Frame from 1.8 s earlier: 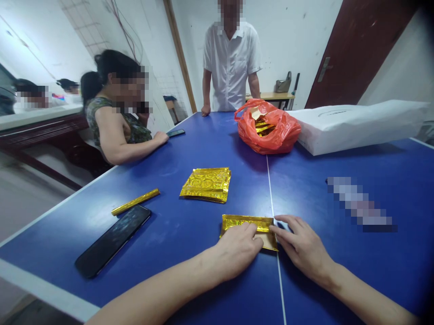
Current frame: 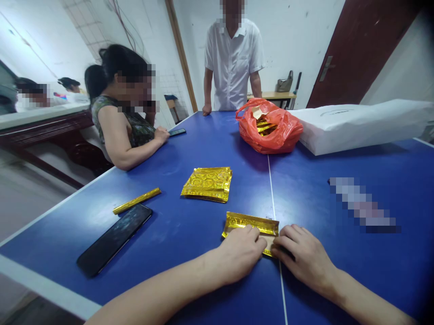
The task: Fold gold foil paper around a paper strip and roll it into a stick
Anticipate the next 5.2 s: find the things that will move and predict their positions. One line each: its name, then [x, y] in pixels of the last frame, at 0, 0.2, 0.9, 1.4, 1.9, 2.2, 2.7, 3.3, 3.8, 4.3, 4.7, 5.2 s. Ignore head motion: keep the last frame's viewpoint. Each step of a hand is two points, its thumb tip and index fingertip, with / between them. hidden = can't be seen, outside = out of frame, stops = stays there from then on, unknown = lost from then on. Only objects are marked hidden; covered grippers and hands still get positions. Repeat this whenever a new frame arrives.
left hand: [261, 252]/[258, 250] [263, 260]/[257, 246] [260, 256]/[257, 251] [261, 254]/[256, 252] [258, 249]/[257, 248] [255, 257]/[258, 247] [254, 243]/[254, 237] [247, 245]/[250, 235] [248, 248]/[251, 244] [246, 248]/[247, 251] [243, 249]/[248, 251] [239, 249]/[246, 248]
right hand: [277, 244]/[278, 248] [273, 256]/[278, 256] [277, 255]/[278, 256] [278, 252]/[283, 254] [280, 251]/[275, 254] [279, 253]/[277, 248] [282, 243]/[279, 249] [281, 243]/[284, 250] [283, 244]/[276, 247] [279, 250]/[272, 249] [282, 244]/[279, 250] [284, 242]/[279, 245]

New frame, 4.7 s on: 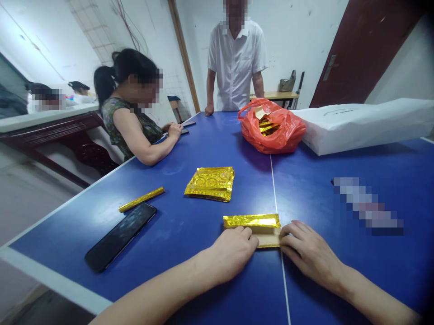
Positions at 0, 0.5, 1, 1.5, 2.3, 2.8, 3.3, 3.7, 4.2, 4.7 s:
gold foil paper sheet with brown backing: [254, 231] [253, 230] [253, 231] [254, 231] [252, 226] [264, 230] [265, 232] [271, 234] [272, 230] [272, 230]
left hand: [246, 247]/[251, 249] [242, 247]/[249, 246] [257, 259]/[250, 245] [253, 254]/[250, 245] [243, 244]/[249, 245] [258, 248]/[256, 252] [267, 248]/[263, 247] [281, 290]/[270, 260] [269, 260]/[263, 260] [266, 261]/[263, 259]
right hand: [285, 242]/[282, 249] [287, 241]/[282, 244] [288, 248]/[284, 243] [289, 245]/[289, 248] [286, 243]/[281, 242] [283, 259]/[288, 276] [289, 235]/[285, 231] [287, 242]/[287, 250] [300, 266]/[285, 255] [295, 254]/[294, 264]

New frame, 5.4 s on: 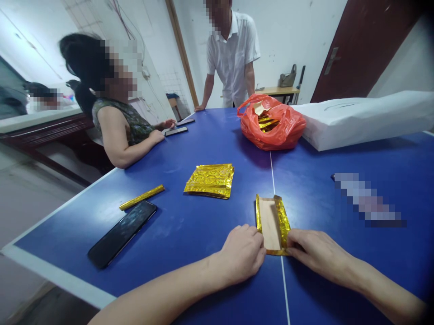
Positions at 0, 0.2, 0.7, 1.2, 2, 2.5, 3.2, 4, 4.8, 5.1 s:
gold foil paper sheet with brown backing: [272, 225] [272, 225] [273, 225] [274, 225] [275, 224] [274, 223] [275, 223] [268, 218] [283, 219] [284, 219]
left hand: [264, 250]/[258, 250] [263, 249]/[257, 249] [261, 247]/[259, 247] [261, 253]/[258, 254] [263, 254]/[262, 253] [262, 252]/[261, 251] [264, 256]/[263, 256] [269, 252]/[266, 253] [260, 234]/[259, 224] [266, 249]/[266, 230]
right hand: [291, 246]/[294, 254] [291, 247]/[294, 253] [298, 247]/[297, 254] [294, 250]/[289, 256] [296, 252]/[287, 256] [295, 248]/[284, 252] [295, 254]/[282, 254] [292, 243]/[281, 238] [283, 252]/[269, 242] [283, 250]/[266, 240]

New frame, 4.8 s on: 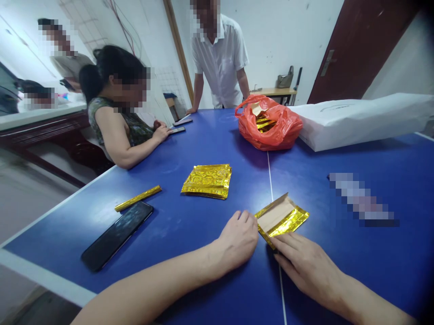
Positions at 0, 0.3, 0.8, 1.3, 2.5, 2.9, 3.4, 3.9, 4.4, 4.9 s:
gold foil paper sheet with brown backing: [279, 219] [281, 219] [279, 219] [277, 219] [274, 220] stops
left hand: [257, 234]/[256, 224] [262, 249]/[263, 230] [263, 245]/[264, 240] [261, 241]/[260, 240] [252, 233]/[254, 229] [253, 232]/[252, 233] [261, 232]/[259, 237] [253, 228]/[253, 230] [251, 226]/[252, 224] [248, 222]/[254, 216]
right hand: [279, 252]/[266, 243] [280, 250]/[263, 241] [279, 247]/[265, 242] [296, 229]/[293, 227] [310, 239]/[300, 244] [302, 240]/[291, 241] [278, 232]/[274, 236] [286, 228]/[287, 235] [290, 227]/[286, 233] [290, 229]/[287, 235]

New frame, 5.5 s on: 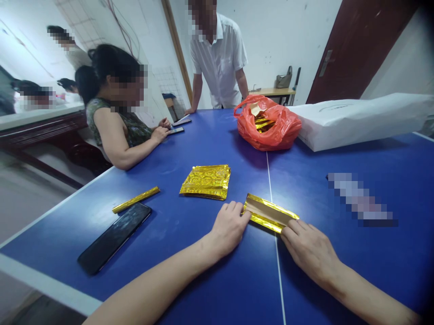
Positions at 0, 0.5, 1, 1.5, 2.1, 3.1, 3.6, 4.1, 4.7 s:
gold foil paper sheet with brown backing: [269, 216] [266, 220] [269, 215] [249, 212] [256, 212] [263, 213] stops
left hand: [244, 221]/[248, 221] [271, 243]/[268, 245] [258, 234]/[254, 236] [269, 244]/[261, 241] [269, 240]/[267, 238] [251, 235]/[249, 239] [252, 237]/[250, 241] stops
right hand: [286, 231]/[287, 240] [280, 242]/[276, 249] [304, 223]/[294, 223] [277, 235]/[269, 233] [273, 238]/[269, 240] [280, 237]/[274, 243] [273, 239]/[265, 240] [272, 240]/[261, 236] [276, 242]/[264, 239]

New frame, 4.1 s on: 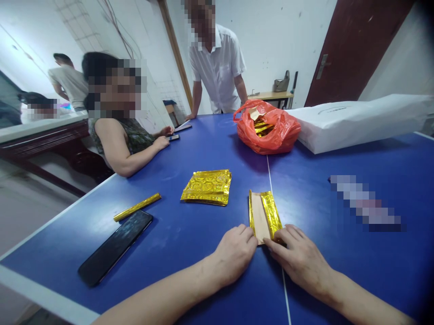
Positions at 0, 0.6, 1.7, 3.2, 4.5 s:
left hand: [256, 243]/[253, 248] [256, 245]/[252, 250] [278, 284]/[278, 243] [276, 281]/[280, 251] [275, 280]/[277, 246]
right hand: [275, 247]/[264, 243] [280, 249]/[267, 246] [286, 247]/[283, 255] [262, 258]/[251, 226] [285, 254]/[273, 250]

